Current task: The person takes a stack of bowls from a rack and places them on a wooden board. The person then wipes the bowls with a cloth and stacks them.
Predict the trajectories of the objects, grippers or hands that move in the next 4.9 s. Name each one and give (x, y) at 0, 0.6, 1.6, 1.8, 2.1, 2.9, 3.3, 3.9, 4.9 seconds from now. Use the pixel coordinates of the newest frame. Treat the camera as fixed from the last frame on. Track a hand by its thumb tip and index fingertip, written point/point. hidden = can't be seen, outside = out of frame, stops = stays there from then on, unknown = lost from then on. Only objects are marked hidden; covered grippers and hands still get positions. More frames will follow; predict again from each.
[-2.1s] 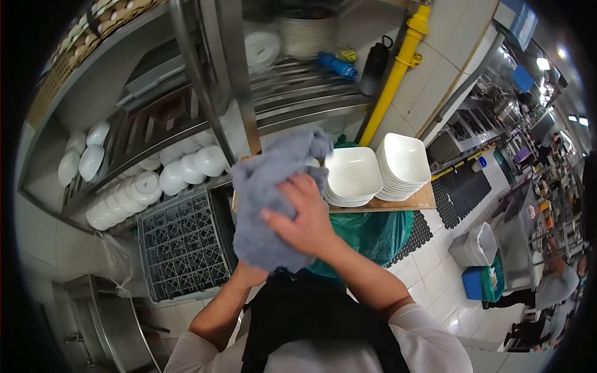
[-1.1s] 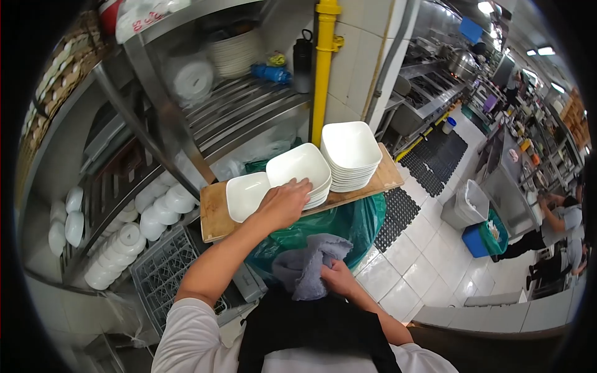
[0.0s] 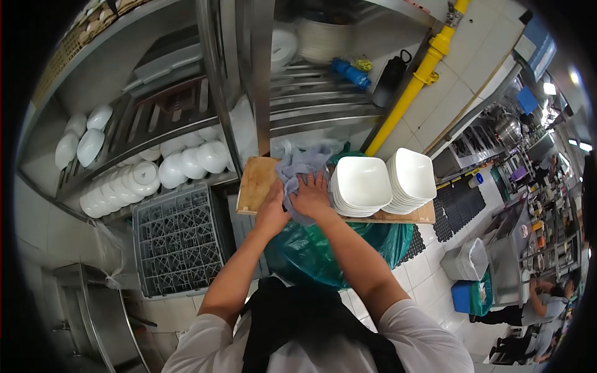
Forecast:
gray-blue cloth: (301, 174) (292, 201) (342, 259) (339, 231) (270, 201) (311, 268) (335, 271) (295, 192) (299, 184)
white square bowl: hidden hidden (307, 184) (291, 192) (312, 188) (367, 179) stops
left hand: (289, 212)/(279, 182) (292, 208)/(285, 184) (295, 205)/(296, 205) (290, 210)/(298, 202) (278, 257)/(287, 248) (356, 216)/(357, 207) (359, 211)/(357, 203) (285, 212)/(279, 186) (286, 208)/(272, 173)
right hand: (291, 193)/(300, 174) (298, 193)/(288, 191) (361, 272)/(345, 251) (335, 270)/(333, 234) (276, 221)/(285, 190) (311, 273)/(303, 262) (338, 280)/(331, 268) (298, 194)/(304, 171) (294, 195)/(306, 178)

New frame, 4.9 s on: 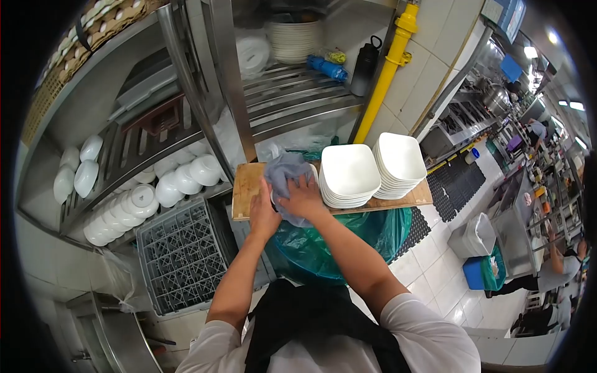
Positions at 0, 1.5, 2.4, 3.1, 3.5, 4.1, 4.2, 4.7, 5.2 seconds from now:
gray-blue cloth: (288, 184) (276, 172) (334, 264) (341, 243) (289, 209) (290, 98) stops
white square bowl: hidden (268, 243) (353, 159) (352, 167) (352, 167) (352, 167) (352, 167) (352, 168) (347, 168)
left hand: (278, 209)/(260, 177) (275, 252)/(277, 243) (357, 191)/(352, 187) (294, 249)/(296, 212) (279, 225)/(256, 184) (334, 155)/(314, 131) (340, 161)/(331, 149) (316, 152)/(333, 156) (309, 152)/(329, 159)
right hand: (285, 196)/(294, 177) (268, 205)/(272, 178) (348, 267)/(339, 261) (315, 275)/(308, 250) (309, 261)/(313, 230) (363, 273)/(367, 258) (370, 266)/(372, 253) (365, 201)/(369, 187) (373, 190)/(368, 179)

